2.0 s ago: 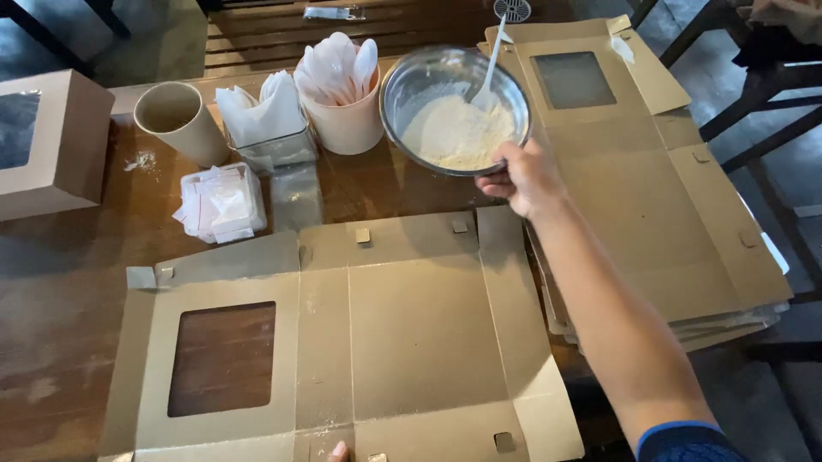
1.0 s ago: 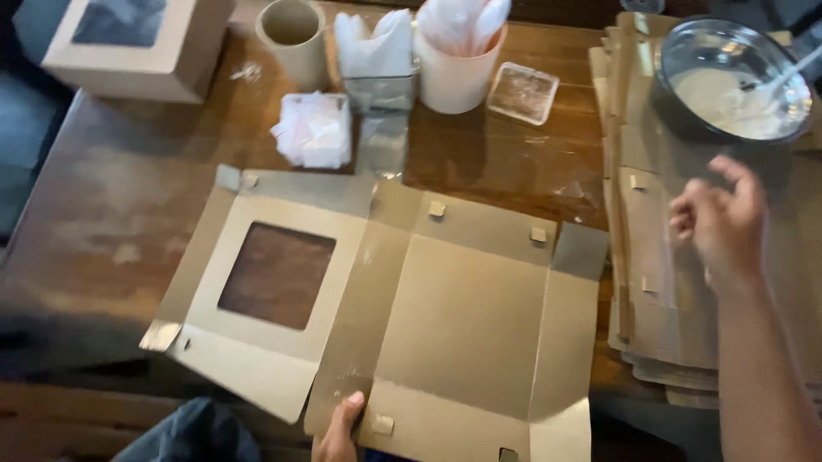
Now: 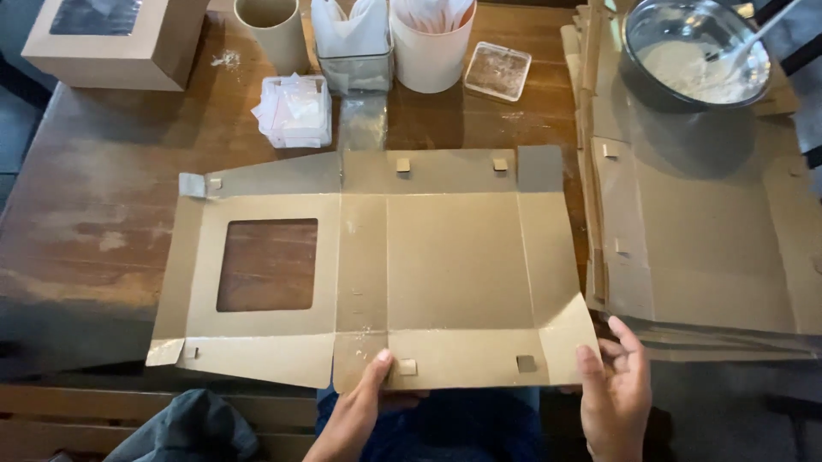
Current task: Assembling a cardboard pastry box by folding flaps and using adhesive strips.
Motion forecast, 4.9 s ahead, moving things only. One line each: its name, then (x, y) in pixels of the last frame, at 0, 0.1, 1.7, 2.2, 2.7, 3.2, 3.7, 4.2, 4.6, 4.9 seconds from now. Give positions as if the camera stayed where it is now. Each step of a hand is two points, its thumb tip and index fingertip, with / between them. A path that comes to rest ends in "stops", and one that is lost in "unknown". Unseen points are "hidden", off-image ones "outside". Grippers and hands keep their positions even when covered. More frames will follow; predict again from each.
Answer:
flat cardboard pastry box blank with window: (383, 267) (383, 268) hidden (390, 279) (392, 282) (394, 249) (395, 235) (396, 233) (388, 231) (382, 231)
small plastic tub of white packets: (294, 112) (294, 112) (296, 90) stops
left hand: (385, 347)/(394, 362) (387, 355)/(410, 371) (304, 128)/(245, 61) unknown
right hand: (585, 350)/(613, 322) (573, 351)/(596, 328) unknown

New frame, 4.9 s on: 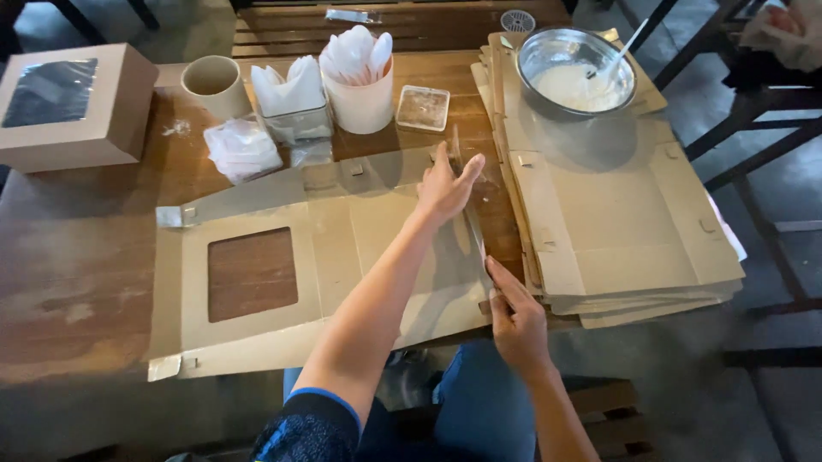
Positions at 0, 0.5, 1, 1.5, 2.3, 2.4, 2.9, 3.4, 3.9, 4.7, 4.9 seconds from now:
left hand: (477, 161)/(446, 145) (441, 169)/(428, 135) (444, 186)/(439, 176) (446, 207)/(438, 179) stops
right hand: (494, 292)/(486, 261) (485, 298)/(478, 267) (482, 303)/(469, 273) (447, 321)/(467, 275) (447, 203)/(448, 188) (447, 197)/(448, 183) (470, 280)/(470, 259) (473, 290)/(482, 270) (464, 215)/(462, 190) (498, 275)/(477, 246) (503, 303)/(485, 275)

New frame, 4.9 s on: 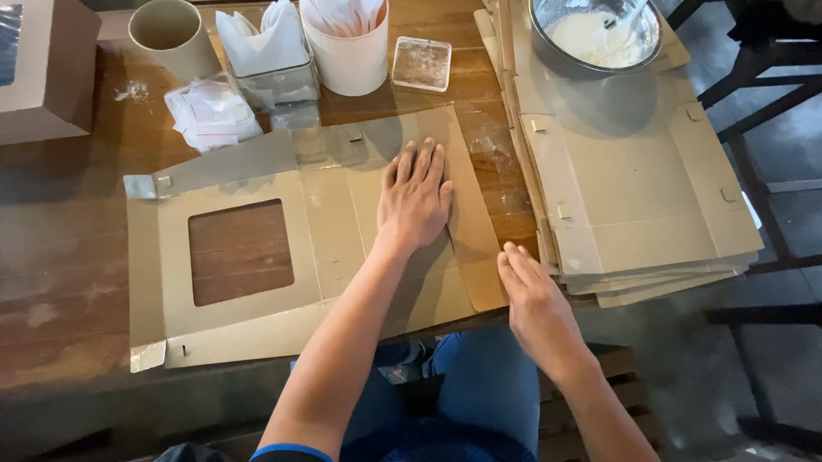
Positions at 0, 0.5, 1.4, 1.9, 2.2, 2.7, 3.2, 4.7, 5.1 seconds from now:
flat cardboard pastry box blank with window: (329, 236) (332, 236) (328, 244) (336, 250) (341, 247) (427, 251) (457, 247) (455, 244) (451, 223)
left hand: (449, 184)/(439, 151) (452, 185)/(441, 149) (453, 195)/(437, 158) (461, 207)/(447, 170) (466, 202)/(455, 169) (435, 231)/(433, 198) (454, 224)/(424, 175) (252, 196)/(241, 177) (301, 180)/(273, 147)
right hand: (517, 288)/(497, 258) (489, 205)/(472, 174) (479, 239)/(477, 217) (473, 223)/(501, 206) (477, 227)/(491, 219) (567, 216)/(579, 189) (569, 201)/(571, 153) (589, 196)/(561, 157) (560, 167)/(569, 119)

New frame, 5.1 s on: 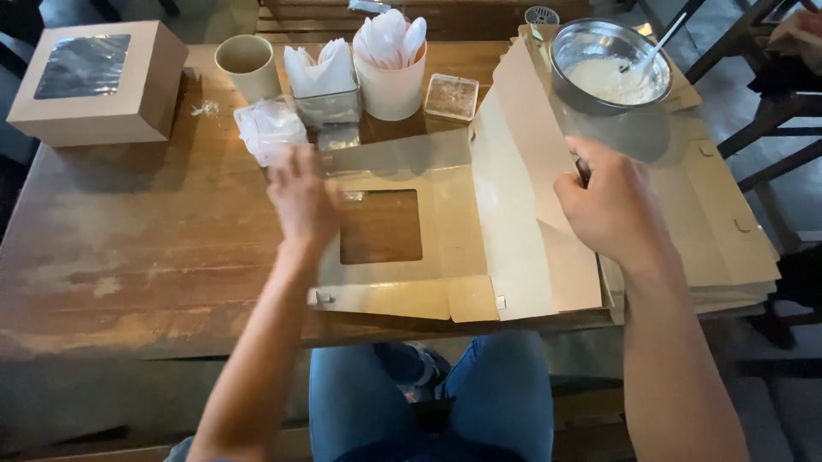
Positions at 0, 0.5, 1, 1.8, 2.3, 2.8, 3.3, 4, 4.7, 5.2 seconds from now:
flat cardboard pastry box blank with window: (469, 228) (422, 218) (401, 225) stops
left hand: (337, 187)/(317, 157) (410, 224)/(410, 200) (358, 204)/(374, 203) (459, 256)/(435, 210) stops
right hand: (566, 175)/(576, 137) (457, 190)/(448, 174) (365, 238)/(380, 205) (476, 308)/(478, 277) (481, 236)/(473, 206) (473, 200)/(465, 166) (502, 288)/(480, 256) (488, 236)/(472, 210) (487, 221)/(472, 192) (504, 287)/(482, 259)

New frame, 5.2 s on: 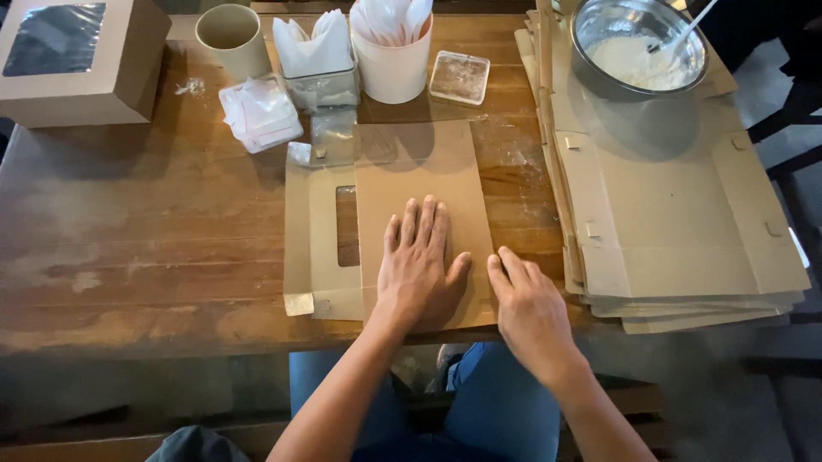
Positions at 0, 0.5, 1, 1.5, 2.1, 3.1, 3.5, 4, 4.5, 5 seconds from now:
flat cardboard pastry box blank with window: (398, 226) (396, 226) (397, 226) (397, 228) (402, 228) (409, 230) stops
left hand: (470, 260)/(443, 211) (472, 262)/(445, 212) (472, 260)/(445, 212) (461, 253)/(442, 211) (312, 240)/(294, 222) (327, 189)/(316, 161) (326, 216)/(320, 158) (365, 271)/(355, 229) (389, 274)/(357, 238) (379, 273)/(356, 245)
right hand: (512, 292)/(490, 261) (495, 236)/(480, 207) (473, 188)/(472, 161) (465, 236)/(482, 211) (470, 258)/(487, 223) (478, 261)/(493, 229) (479, 262)/(493, 229) (479, 264)/(494, 231) (373, 246)/(361, 225) (335, 212)/(334, 201)

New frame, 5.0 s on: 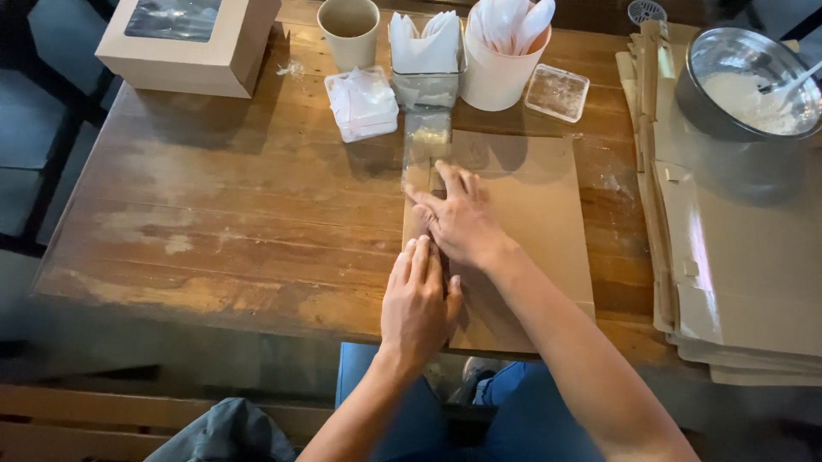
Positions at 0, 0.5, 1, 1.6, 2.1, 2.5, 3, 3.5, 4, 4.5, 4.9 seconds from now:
left hand: (458, 279)/(438, 247) (449, 279)/(436, 251) (446, 280)/(433, 249) (441, 270)/(424, 228) (431, 237)/(417, 188) (433, 305)/(417, 246) (423, 354)/(414, 288) (424, 344)/(414, 288) (421, 352)/(411, 290) (434, 315)/(407, 270) (416, 244)/(406, 214)
right hand: (417, 211)/(414, 199) (425, 211)/(415, 199) (431, 236)/(411, 225) (418, 186)/(409, 174) (422, 181)/(408, 166) (422, 182)/(409, 165) (413, 207)/(407, 189) (418, 291)/(398, 265) (417, 204)/(402, 178) (417, 205)/(415, 166) (430, 306)/(434, 274)

